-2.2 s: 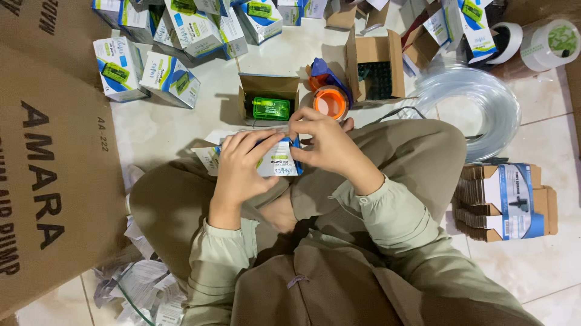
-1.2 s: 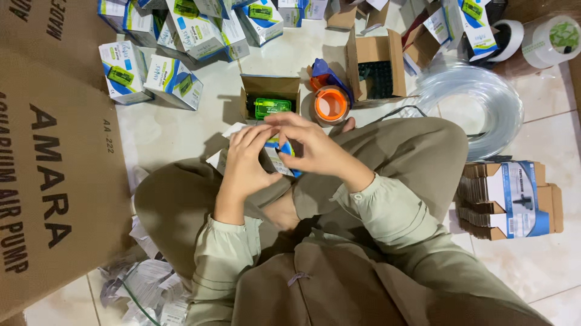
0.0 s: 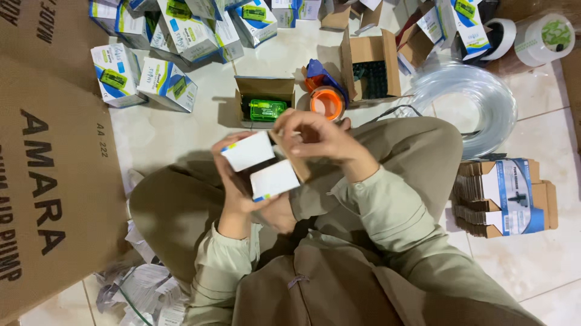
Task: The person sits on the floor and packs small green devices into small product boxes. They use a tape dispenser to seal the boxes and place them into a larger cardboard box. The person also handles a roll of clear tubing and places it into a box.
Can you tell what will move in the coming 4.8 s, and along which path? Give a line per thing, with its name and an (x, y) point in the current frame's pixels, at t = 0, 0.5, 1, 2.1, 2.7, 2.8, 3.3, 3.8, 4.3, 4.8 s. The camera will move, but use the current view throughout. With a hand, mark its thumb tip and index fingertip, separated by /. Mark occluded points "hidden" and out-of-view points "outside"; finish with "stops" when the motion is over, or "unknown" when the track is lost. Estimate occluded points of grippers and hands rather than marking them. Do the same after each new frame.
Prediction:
white and green air pump box: (261, 165) (265, 139) (251, 137) hidden hidden hidden hidden hidden hidden hidden
blue box with green pump inside: (266, 100) (266, 100) (266, 100) (267, 105) (256, 121) (254, 119) (252, 118) (264, 117) (250, 109) (240, 106)
orange and blue tape dispenser: (325, 93) (325, 93) (325, 93) (325, 93) (325, 93) (325, 93) (325, 93) (319, 101) (270, 116) (278, 118)
left hand: (282, 197)/(237, 142) (276, 161)/(239, 137) (252, 147)/(221, 149) (227, 117)/(232, 110) (247, 126)/(241, 115) (246, 127)/(239, 114) (244, 127)/(239, 114) (263, 141)/(267, 106) (251, 132)/(256, 99) (265, 142)/(276, 101)
right hand: (290, 150)/(284, 139) (301, 153)/(295, 157) (273, 144)/(296, 101) (291, 114)/(293, 98) (265, 149)/(255, 123) (266, 138)/(254, 119) (281, 155)/(252, 130) (333, 102)/(338, 91) (289, 141)/(272, 118) (299, 141)/(281, 116)

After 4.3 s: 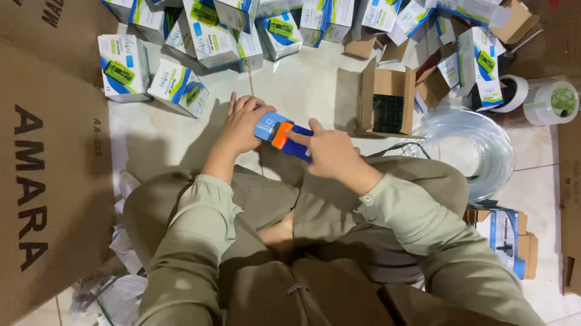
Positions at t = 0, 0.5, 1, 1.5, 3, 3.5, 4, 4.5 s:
blue box with green pump inside: (271, 127) (261, 123) (272, 129) (273, 128) (275, 129) (260, 120) (273, 135) (253, 123)
left hand: (260, 143)/(271, 111) (273, 155)/(292, 117) (269, 150)/(286, 120) (266, 145)/(286, 120) (270, 123)/(281, 106) (294, 153)/(299, 115) (275, 167)/(285, 120) (238, 142)/(252, 95)
right hand: (305, 164)/(289, 138) (315, 166)/(299, 137) (309, 156)/(295, 133) (309, 160)/(302, 140) (315, 173)/(294, 145) (307, 164)/(298, 137) (308, 174)/(293, 132) (306, 170)/(289, 135)

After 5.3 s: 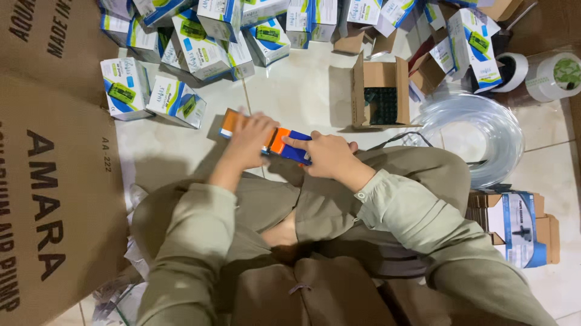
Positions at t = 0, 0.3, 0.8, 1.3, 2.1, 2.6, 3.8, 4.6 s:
blue box with green pump inside: (241, 129) (260, 136) (263, 135) (248, 128) (255, 126) (260, 129) (173, 227) hidden
orange and blue tape dispenser: (292, 148) (291, 143) (287, 140) (311, 148) (319, 121) (329, 124) stops
left hand: (267, 166)/(278, 124) (264, 165)/(269, 120) (266, 163)/(271, 117) (237, 149)/(236, 108) (252, 149)/(233, 118) (263, 149)/(238, 127) (196, 254)/(122, 302) unknown
right hand: (305, 167)/(288, 142) (301, 168)/(283, 134) (297, 164)/(280, 129) (322, 162)/(305, 142) (318, 118)/(322, 94) (257, 151)/(257, 132) (280, 141)/(258, 115) (280, 149)/(266, 129)

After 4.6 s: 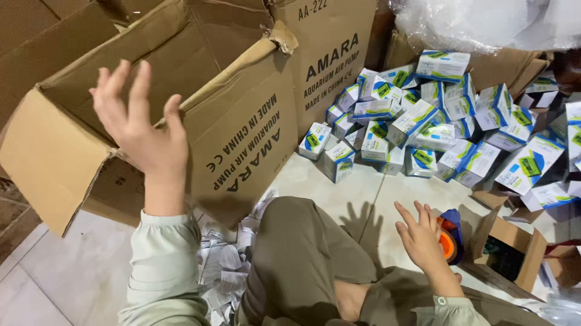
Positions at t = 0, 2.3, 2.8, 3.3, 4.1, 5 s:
blue and white folding box: hidden outside outside outside (397, 213) (396, 222)
right hand: (398, 223)/(395, 205) outside outside outside/(574, 301) (415, 236)/(408, 215) (413, 227)/(413, 215)

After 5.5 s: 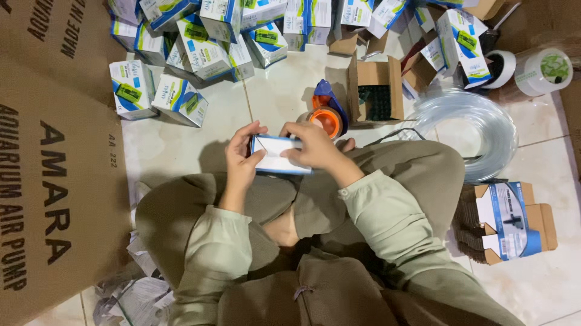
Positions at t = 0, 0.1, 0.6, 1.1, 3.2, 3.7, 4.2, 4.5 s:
blue and white folding box: (281, 154) (281, 161) (282, 153) (310, 144) hidden hidden (234, 128) (242, 125)
short piece of clear tubing: hidden hidden hidden hidden (418, 182) (417, 182) (424, 179) (481, 143)
left hand: (266, 152)/(259, 123) (267, 155)/(260, 130) (247, 140)/(256, 125) (292, 162)/(281, 131) unknown
right hand: (277, 154)/(281, 138) (281, 152)/(285, 143) (288, 161)/(281, 138) (286, 168)/(283, 170) (429, 174)/(429, 180) (429, 179)/(427, 184) (440, 183)/(432, 177) (480, 158)/(468, 147)

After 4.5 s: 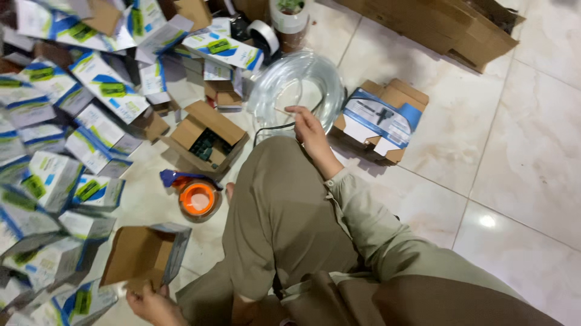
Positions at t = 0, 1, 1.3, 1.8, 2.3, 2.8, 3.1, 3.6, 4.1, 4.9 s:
blue and white folding box: (145, 257) (141, 251) (141, 251) (141, 251) (141, 251) (141, 251) (141, 251) (141, 251) (138, 246) (145, 240)
short piece of clear tubing: (289, 104) (222, 233) (227, 225) (219, 225) (138, 272) outside (140, 260) (134, 297) (151, 244) hidden
left hand: (148, 285)/(134, 284) (235, 222)/(239, 209) (247, 203)/(255, 203) (215, 257)/(222, 252) (177, 280)/(188, 277) outside (150, 275)/(150, 266) (94, 316)/(98, 304) (145, 281)/(121, 269) (147, 271)/(116, 270)
right hand: (298, 115)/(287, 113) (216, 297)/(203, 292) (217, 281)/(204, 268) (222, 153)/(201, 154) outside/(71, 324) outside (109, 239)/(94, 236) (140, 287)/(158, 283) (156, 258)/(160, 252) (173, 241)/(176, 239)

